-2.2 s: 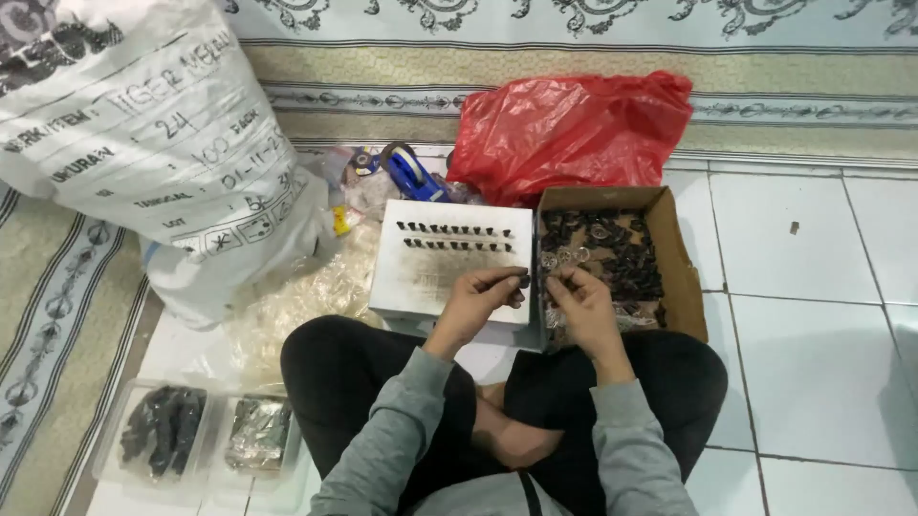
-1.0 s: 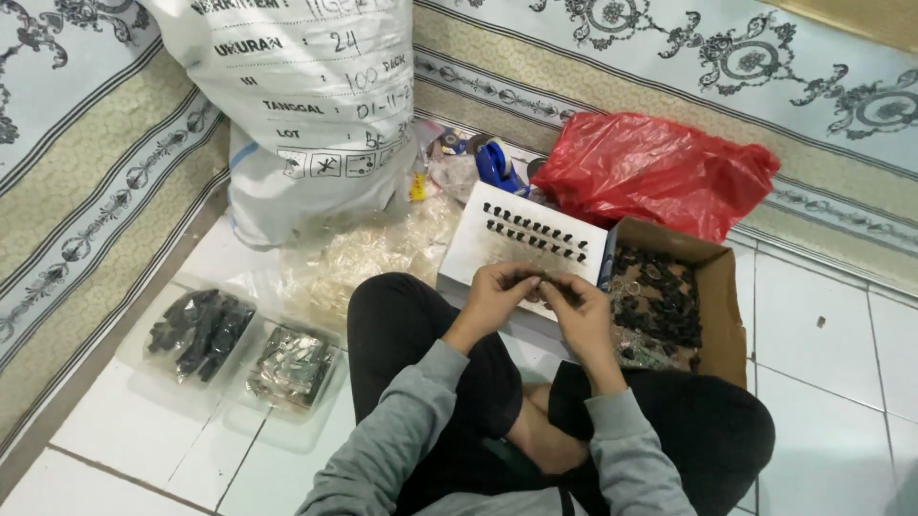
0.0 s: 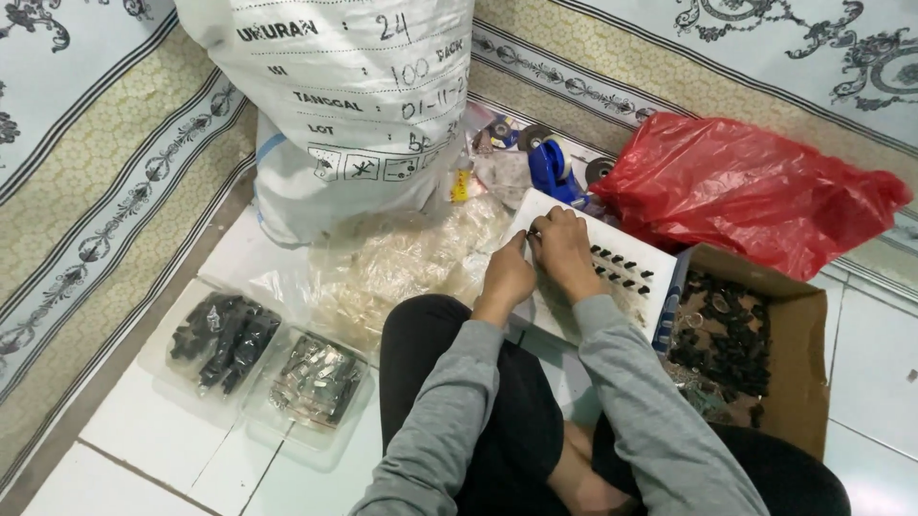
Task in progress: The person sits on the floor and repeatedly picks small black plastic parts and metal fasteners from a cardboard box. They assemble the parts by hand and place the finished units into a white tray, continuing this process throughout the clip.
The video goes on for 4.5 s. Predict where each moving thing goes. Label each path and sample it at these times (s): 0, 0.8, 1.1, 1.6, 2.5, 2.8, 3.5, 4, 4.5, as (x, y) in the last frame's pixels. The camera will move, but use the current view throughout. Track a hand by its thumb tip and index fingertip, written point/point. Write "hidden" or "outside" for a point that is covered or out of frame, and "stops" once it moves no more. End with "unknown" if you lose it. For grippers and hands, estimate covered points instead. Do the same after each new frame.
small black plastic clip: hidden hidden hidden hidden hidden hidden (710, 347) (643, 358) (639, 350)
left hand: (523, 263)/(522, 234) (574, 271)/(571, 250) (640, 342)/(653, 332) (667, 352)/(664, 357) (696, 374)/(701, 363) (694, 368)/(695, 350) (715, 356)/(709, 347) (648, 361)/(647, 346) (634, 354)/(639, 339)
right hand: (532, 238)/(536, 232) (757, 361)/(770, 366) (703, 375)/(701, 359) (710, 373)/(703, 376) (697, 369)/(693, 368) (691, 362)/(693, 363) (717, 345)/(708, 345) (735, 355)/(727, 353) (656, 361)/(653, 357)

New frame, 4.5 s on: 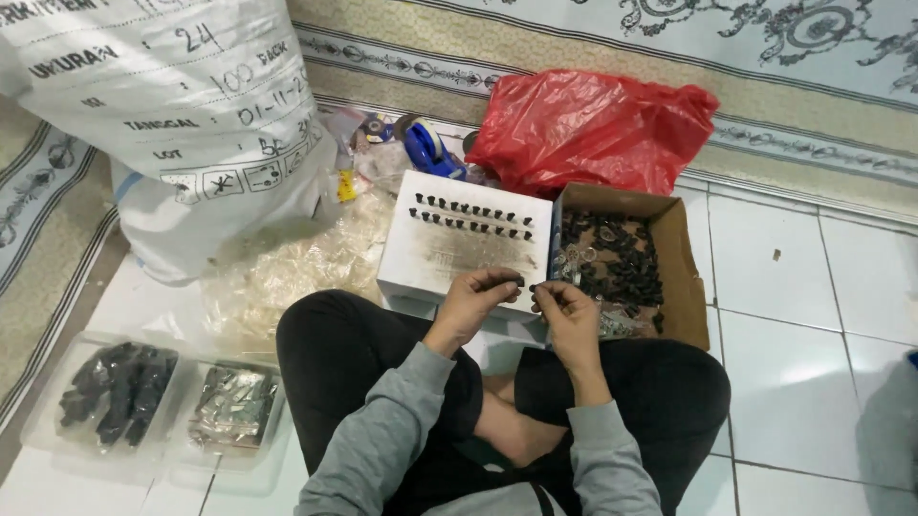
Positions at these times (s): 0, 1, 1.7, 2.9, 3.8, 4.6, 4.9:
small black plastic clip: (521, 282) (520, 272) (528, 247) stops
left hand: (517, 286)/(520, 273) (514, 275)/(517, 264) (512, 275)/(515, 260) (513, 272)/(516, 258) (617, 264)/(621, 256) (621, 252)/(622, 252) (617, 259)/(615, 258)
right hand: (540, 289)/(538, 287) (523, 275)/(524, 272) (532, 251)/(530, 243) (570, 254)/(574, 243) (630, 282)/(627, 275) (635, 276)/(635, 271) (631, 269)/(628, 267)

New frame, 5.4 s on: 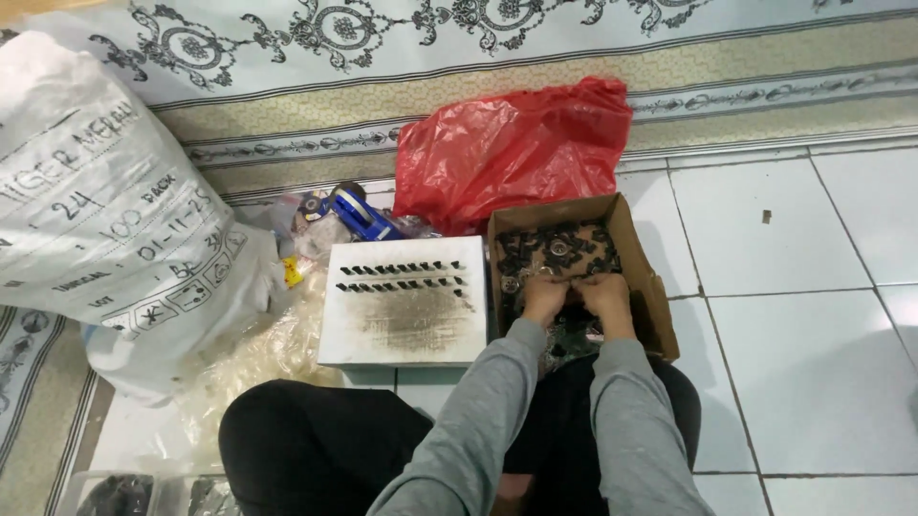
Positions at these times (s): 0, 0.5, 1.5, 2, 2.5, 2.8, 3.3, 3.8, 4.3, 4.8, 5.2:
small black plastic clip: hidden hidden (422, 343) (427, 347) (444, 346) (447, 339) (456, 287) (457, 290) (456, 293) (441, 297) (441, 297)
left hand: (567, 280)/(567, 278) (568, 284)/(568, 290) (395, 357)/(403, 341) (405, 359)/(408, 347) (421, 351)/(426, 342) (421, 348)/(426, 337) (420, 351)/(424, 326) (419, 346)/(424, 324) (421, 347)/(424, 324) (431, 344)/(437, 329) (434, 343)/(439, 331)
right hand: (577, 282)/(584, 285) (574, 287)/(584, 289) (419, 353)/(418, 349) (406, 356)/(405, 358) (428, 352)/(427, 354) (433, 351)/(433, 344) (447, 292)/(446, 289) (449, 295)/(449, 291) (451, 300)/(449, 290) (561, 266)/(567, 260) (529, 244)/(534, 242)

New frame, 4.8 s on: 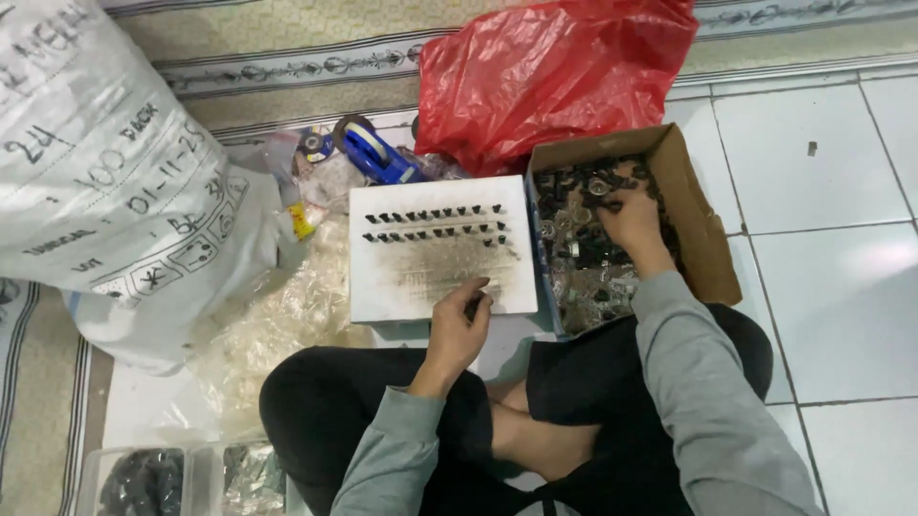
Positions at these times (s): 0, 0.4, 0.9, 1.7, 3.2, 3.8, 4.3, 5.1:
small black plastic clip: hidden hidden hidden hidden (426, 299) (432, 303) (444, 300) (444, 252)
left hand: (485, 296)/(487, 279) (483, 294)/(486, 280) (592, 228)/(592, 218) (568, 191)/(566, 174) (420, 303)/(424, 286) (426, 309)/(421, 292) (434, 304)/(433, 291) (421, 287)/(415, 262)
right hand: (601, 206)/(605, 200) (565, 182)/(570, 180) (561, 185)/(564, 184) (562, 195)/(554, 186) (470, 288)/(467, 286) (445, 296)/(447, 294) (456, 294)/(454, 299) (450, 253)/(451, 247)

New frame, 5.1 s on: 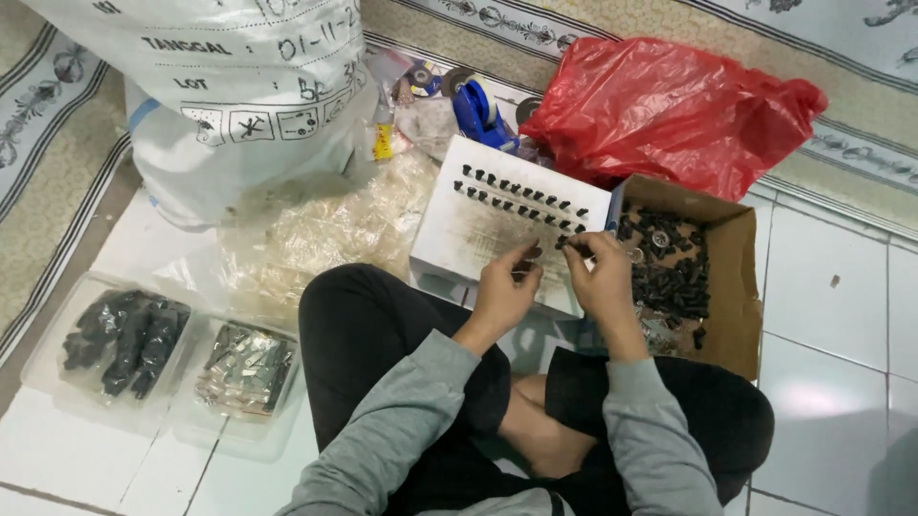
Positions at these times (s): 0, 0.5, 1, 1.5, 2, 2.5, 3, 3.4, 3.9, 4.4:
left hand: (540, 267)/(538, 241) (552, 262)/(541, 228) (550, 263)/(541, 229) (643, 277)/(654, 264) (674, 242)/(674, 248) (692, 242)/(693, 245) (667, 250)/(668, 253) (696, 244)/(691, 237) (687, 248)/(671, 241) (652, 262)/(647, 255)
right hand: (566, 247)/(569, 242) (554, 238)/(555, 233) (557, 244)/(557, 232) (679, 258)/(682, 250) (695, 260)/(688, 249) (692, 259)/(680, 254) (684, 258)/(673, 258) (699, 249)/(689, 251) (688, 275)/(684, 279) (683, 269)/(685, 263)

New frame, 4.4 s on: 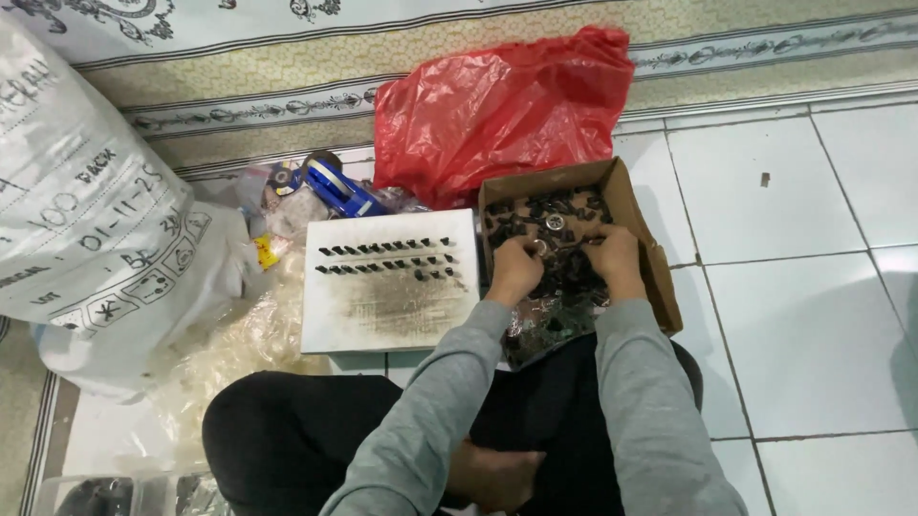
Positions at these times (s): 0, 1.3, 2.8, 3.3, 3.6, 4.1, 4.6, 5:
small black plastic clip: hidden hidden (501, 234) (422, 304) (409, 312) (425, 319) (423, 304) (413, 264)
left hand: (535, 253)/(535, 246) (551, 231)/(546, 231) (497, 238)/(499, 224) (414, 308)/(419, 293) (396, 313)/(404, 300) (415, 322)/(421, 311) (421, 303)/(426, 295) (379, 307)/(380, 283)
right hand: (585, 239)/(588, 232) (559, 240)/(560, 234) (544, 238)/(548, 242) (429, 307)/(426, 307) (420, 312)/(418, 313) (435, 321)/(431, 322) (424, 306)/(428, 301) (415, 266)/(417, 261)

